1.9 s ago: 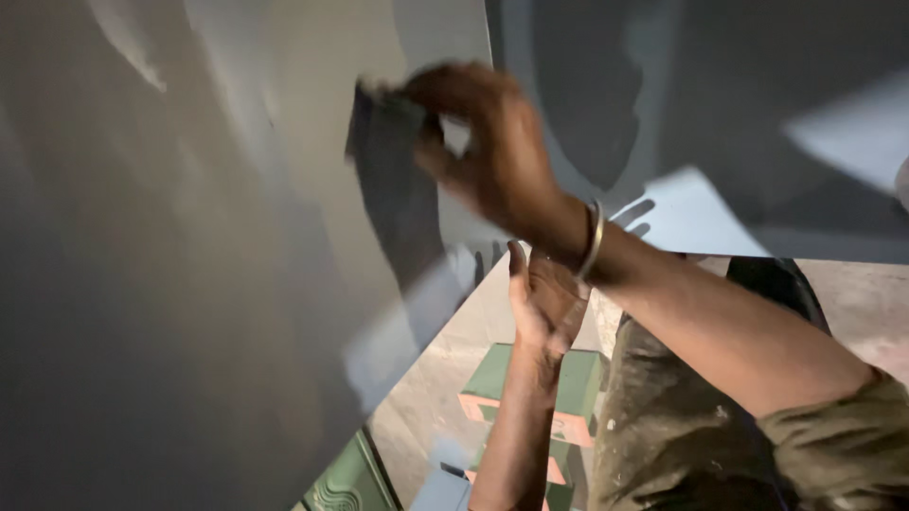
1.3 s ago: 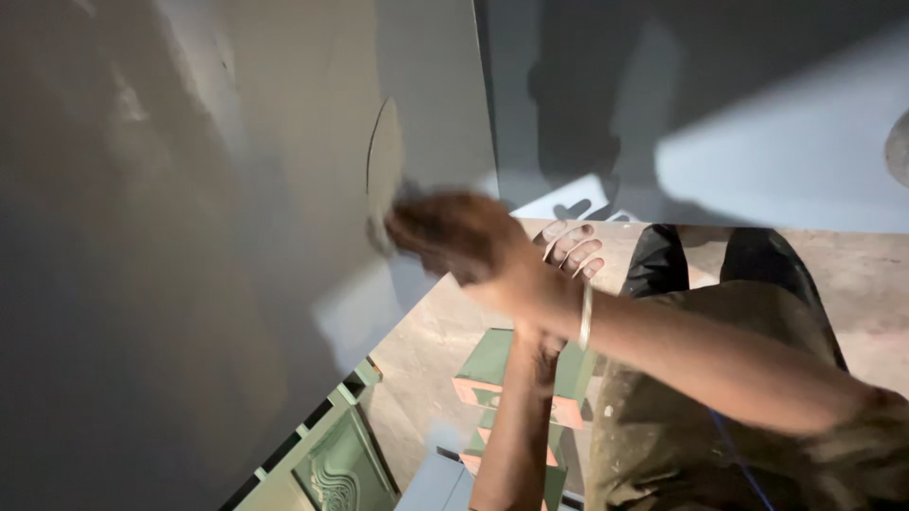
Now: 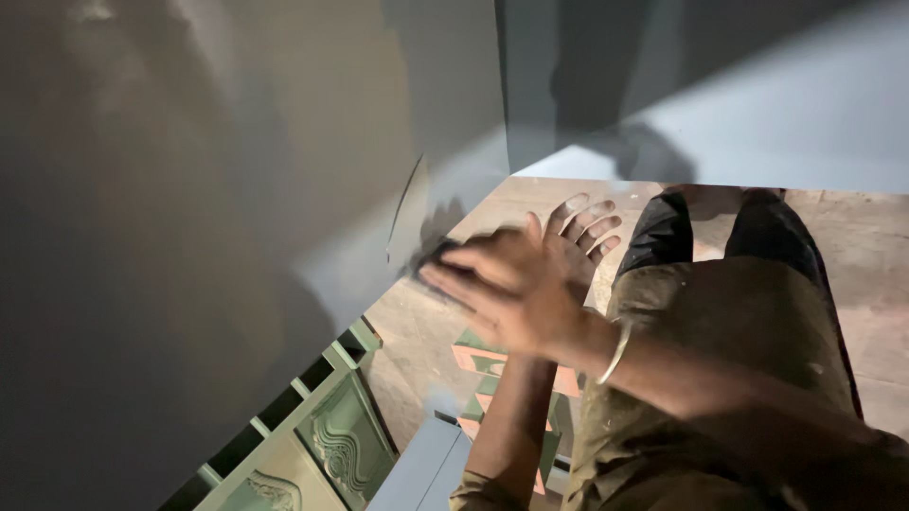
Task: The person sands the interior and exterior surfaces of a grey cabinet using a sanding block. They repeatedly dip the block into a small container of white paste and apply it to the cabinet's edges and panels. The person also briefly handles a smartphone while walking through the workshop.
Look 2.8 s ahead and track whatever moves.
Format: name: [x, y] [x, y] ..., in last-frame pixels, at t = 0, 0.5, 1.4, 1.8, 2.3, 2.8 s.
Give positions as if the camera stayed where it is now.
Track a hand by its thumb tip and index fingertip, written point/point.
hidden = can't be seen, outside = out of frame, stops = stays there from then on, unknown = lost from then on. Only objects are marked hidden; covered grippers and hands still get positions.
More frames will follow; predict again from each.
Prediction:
flat blue and white putty scraper: [438, 270] [424, 299] [399, 311] [386, 274] [547, 221] [812, 283]
left hand: [537, 222]/[582, 196] [526, 226]/[577, 205] [532, 232]/[577, 208] [537, 235]/[574, 207] [547, 243]/[559, 227] [642, 230]/[661, 235]
right hand: [443, 291]/[426, 273] [444, 285]/[433, 264] [414, 305]/[402, 292] [394, 309]/[393, 298] [553, 221]/[552, 211] [830, 292]/[816, 266]

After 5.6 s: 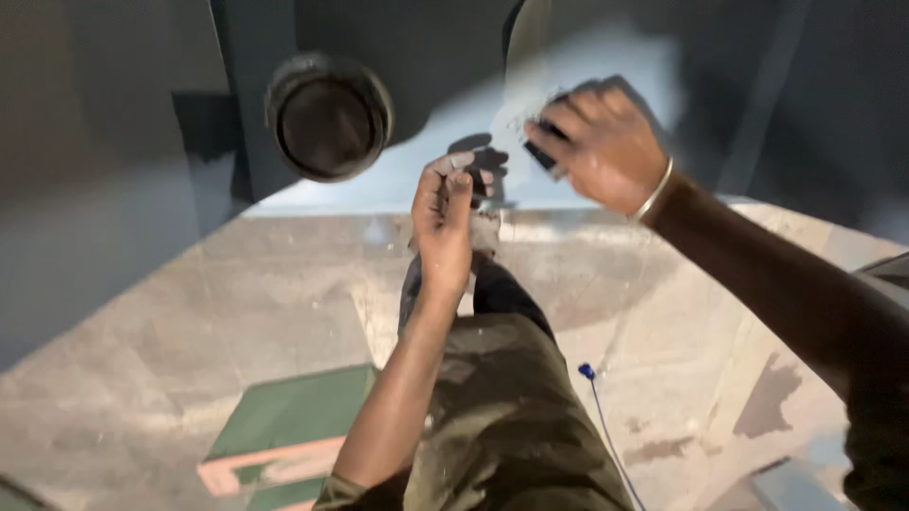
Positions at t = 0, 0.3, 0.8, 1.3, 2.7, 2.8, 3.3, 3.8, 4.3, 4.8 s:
flat blue and white putty scraper: [548, 139] outside outside outside outside outside [526, 66] [535, 92] [542, 115] [568, 64]
left hand: [463, 176]/[471, 165] [466, 162]/[474, 149] [465, 151]/[474, 137] [473, 150]/[484, 142] [472, 162]/[480, 152] [471, 163]/[481, 153] [474, 174]/[483, 164] [470, 174]/[479, 161] [460, 189]/[468, 178] [451, 216]/[457, 204]
right hand: [557, 132]/[540, 113] [585, 4]/outside outside outside outside outside [534, 61]/[499, 42] unknown

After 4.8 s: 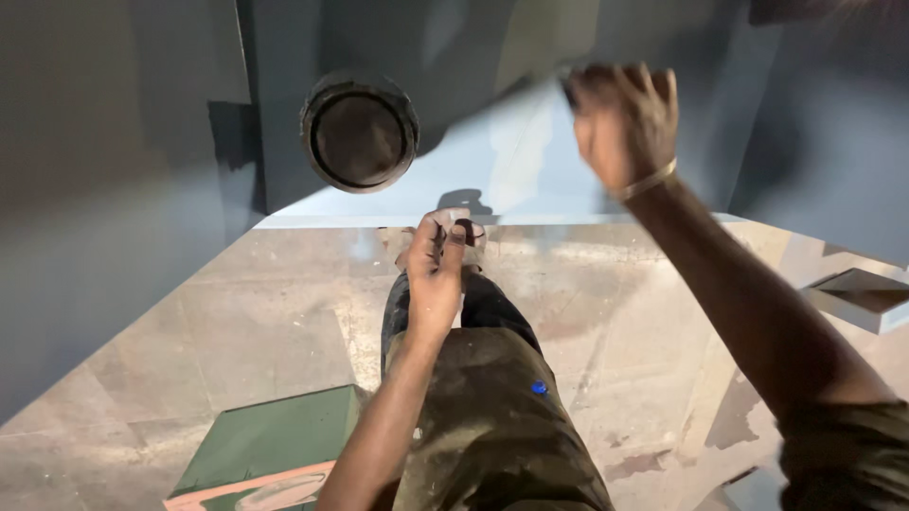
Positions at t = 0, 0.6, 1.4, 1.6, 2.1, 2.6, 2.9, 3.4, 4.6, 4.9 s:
flat blue and white putty scraper: [571, 88] [606, 201] [608, 227] [703, 208] [679, 218] [658, 230] [705, 197] [606, 218] [382, 160] [380, 134]
small round tin of putty: [358, 133] [358, 133] [358, 133] [358, 133] [358, 133] [358, 133] [358, 133] [358, 133] [462, 321] [436, 316]
left hand: [460, 229]/[466, 218] [459, 242]/[467, 233] [551, 241]/[561, 234] [547, 236]/[556, 228] [550, 221]/[558, 220] [547, 223]/[555, 221] [545, 218]/[552, 219] [524, 222]/[531, 194] [497, 337]/[435, 295] [477, 332]/[406, 294]
right hand: [566, 110]/[565, 97] [597, 222]/[594, 201] [626, 249]/[622, 217] [688, 222]/[691, 200] [663, 237]/[666, 212] [658, 243]/[665, 222] [700, 208]/[712, 198] [605, 224]/[601, 219] [395, 168]/[364, 166] [394, 141]/[380, 130]

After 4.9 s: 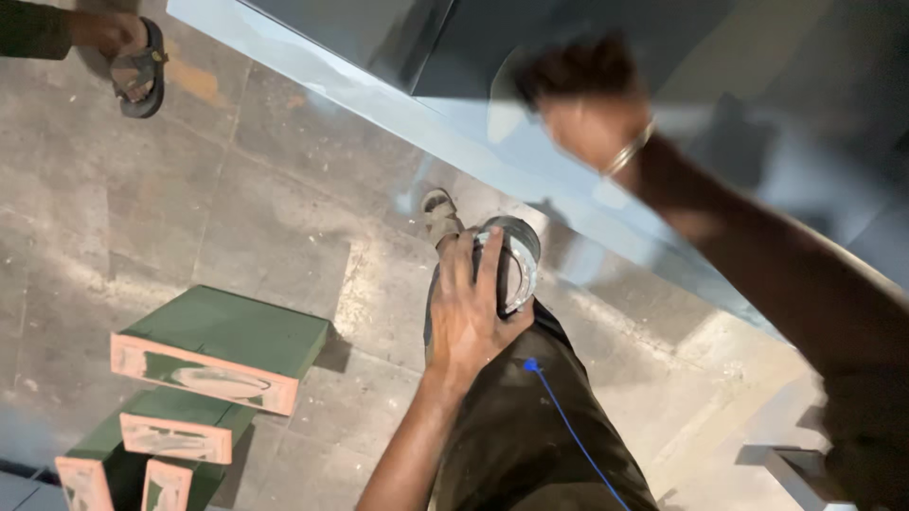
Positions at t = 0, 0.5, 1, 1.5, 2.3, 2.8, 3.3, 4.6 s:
flat blue and white putty scraper: [528, 88] [541, 165] [706, 273] [777, 252] outside hidden hidden hidden
small round tin of putty: [504, 265] [497, 253] [609, 120] [626, 126] [732, 220] stops
left hand: [526, 302]/[492, 230] [522, 279]/[466, 205] [613, 141]/[620, 40] [714, 162]/[717, 106] outside unknown
right hand: [538, 100]/[530, 85] [559, 174]/[549, 158] [702, 278]/[692, 266] [792, 256]/[770, 236] outside unknown

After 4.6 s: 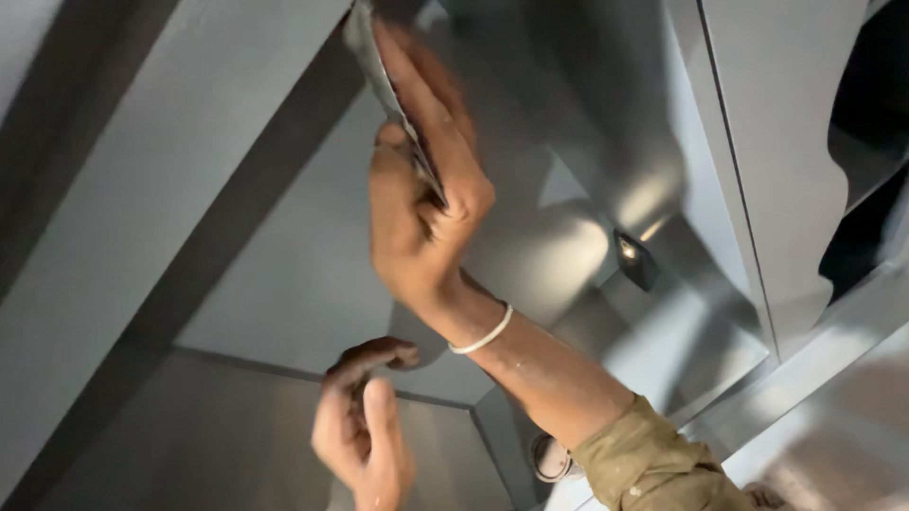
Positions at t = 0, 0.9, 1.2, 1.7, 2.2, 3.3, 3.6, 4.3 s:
flat blue and white putty scraper: [393, 99] [473, 80] [223, 276] [224, 270] [235, 267] [236, 344] [82, 485] outside
left hand: [379, 374]/[386, 353] [287, 408]/[268, 397] [265, 490]/[255, 481] outside outside outside outside outside
right hand: [439, 103]/[449, 41] [447, 70]/[449, 58] [266, 286]/[232, 209] [242, 265]/[241, 208] [259, 303]/[231, 270] [227, 360]/[202, 337] outside/[94, 473] outside

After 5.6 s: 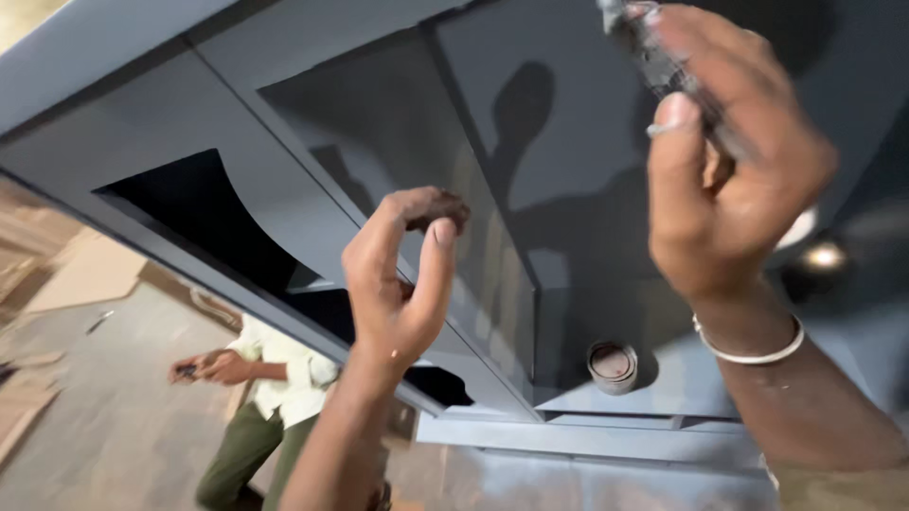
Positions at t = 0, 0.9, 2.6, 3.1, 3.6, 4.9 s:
flat blue and white putty scraper: [665, 71] [488, 104] [346, 87] outside hidden hidden
left hand: [441, 223]/[447, 209] [373, 273]/[376, 258] [439, 271]/[451, 261] [494, 279]/[507, 271] [550, 275]/[565, 268] [831, 187]/[855, 189]
right hand: [658, 107]/[659, 39] [514, 116]/[508, 104] [395, 117]/[361, 60] [824, 6]/outside outside outside

